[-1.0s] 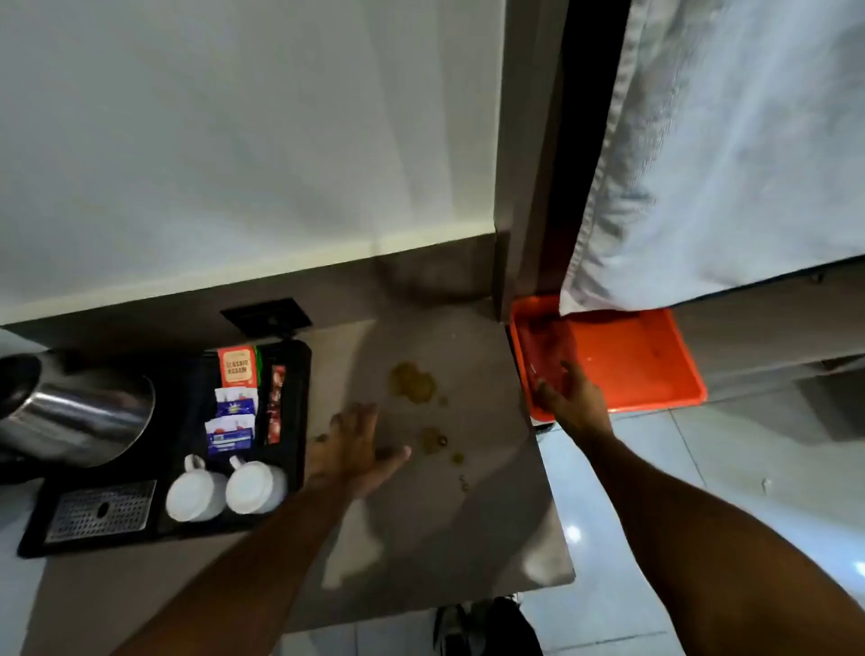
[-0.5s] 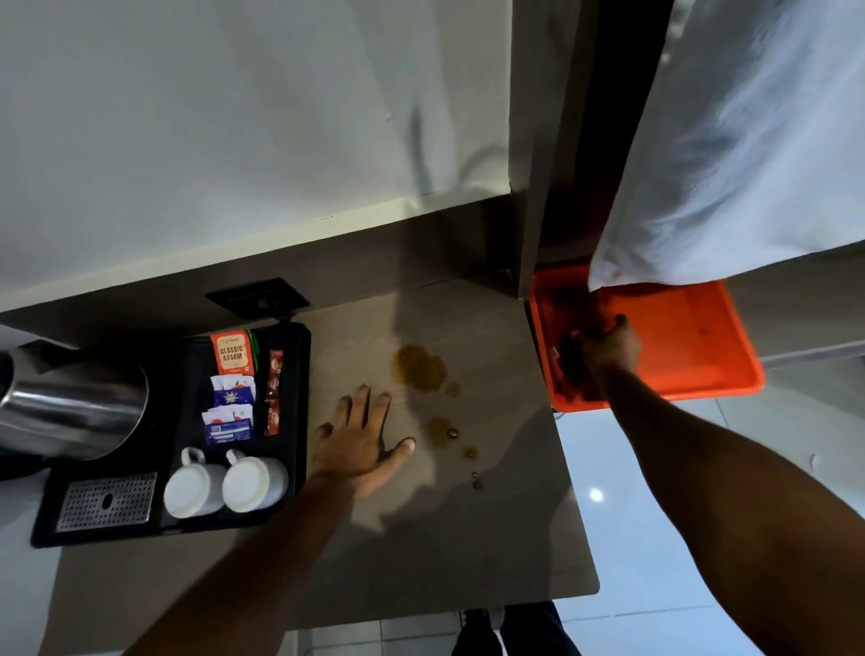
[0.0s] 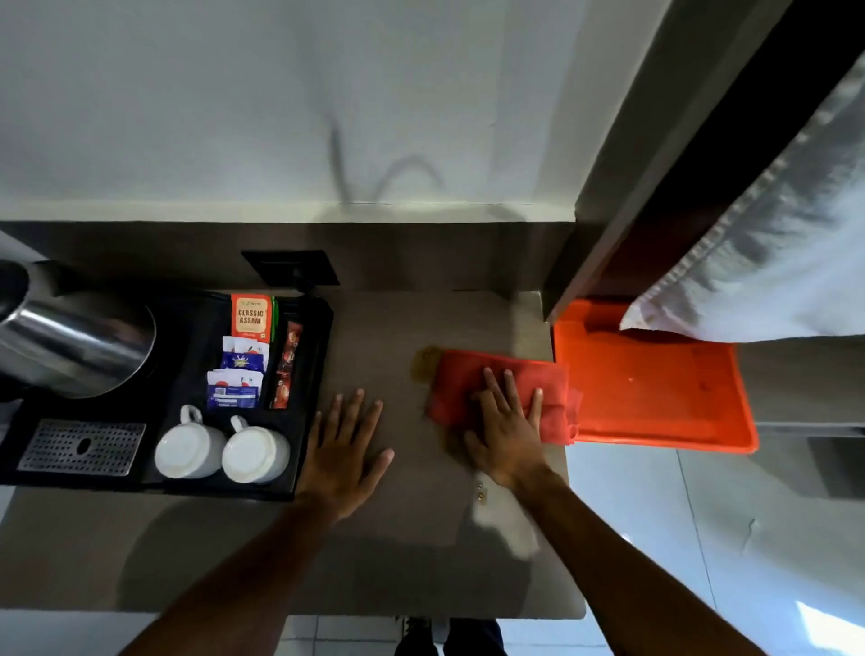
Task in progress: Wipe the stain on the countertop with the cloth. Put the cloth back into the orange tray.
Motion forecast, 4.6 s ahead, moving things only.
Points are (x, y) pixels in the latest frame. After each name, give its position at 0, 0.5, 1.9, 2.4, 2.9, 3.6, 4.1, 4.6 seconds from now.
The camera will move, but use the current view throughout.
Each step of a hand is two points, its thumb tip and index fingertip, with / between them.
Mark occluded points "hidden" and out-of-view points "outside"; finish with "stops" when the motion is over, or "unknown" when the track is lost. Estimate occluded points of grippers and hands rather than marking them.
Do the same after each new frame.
red cloth: (500, 396) (474, 344) (492, 354) (463, 427) (498, 437) (477, 345) (478, 514) (474, 455)
left hand: (390, 451)/(375, 402) (390, 455)/(379, 405) (389, 453)/(375, 403) (387, 452)/(374, 402) (387, 451)/(374, 403) (387, 451)/(373, 402) (387, 449)/(373, 399) (439, 323)/(414, 266)
right hand: (467, 432)/(474, 392) (425, 341)/(448, 312) (456, 370)/(474, 331) (427, 459)/(439, 412) (446, 438)/(474, 398) (423, 347)/(450, 314) (428, 532)/(452, 473) (502, 458)/(500, 442)

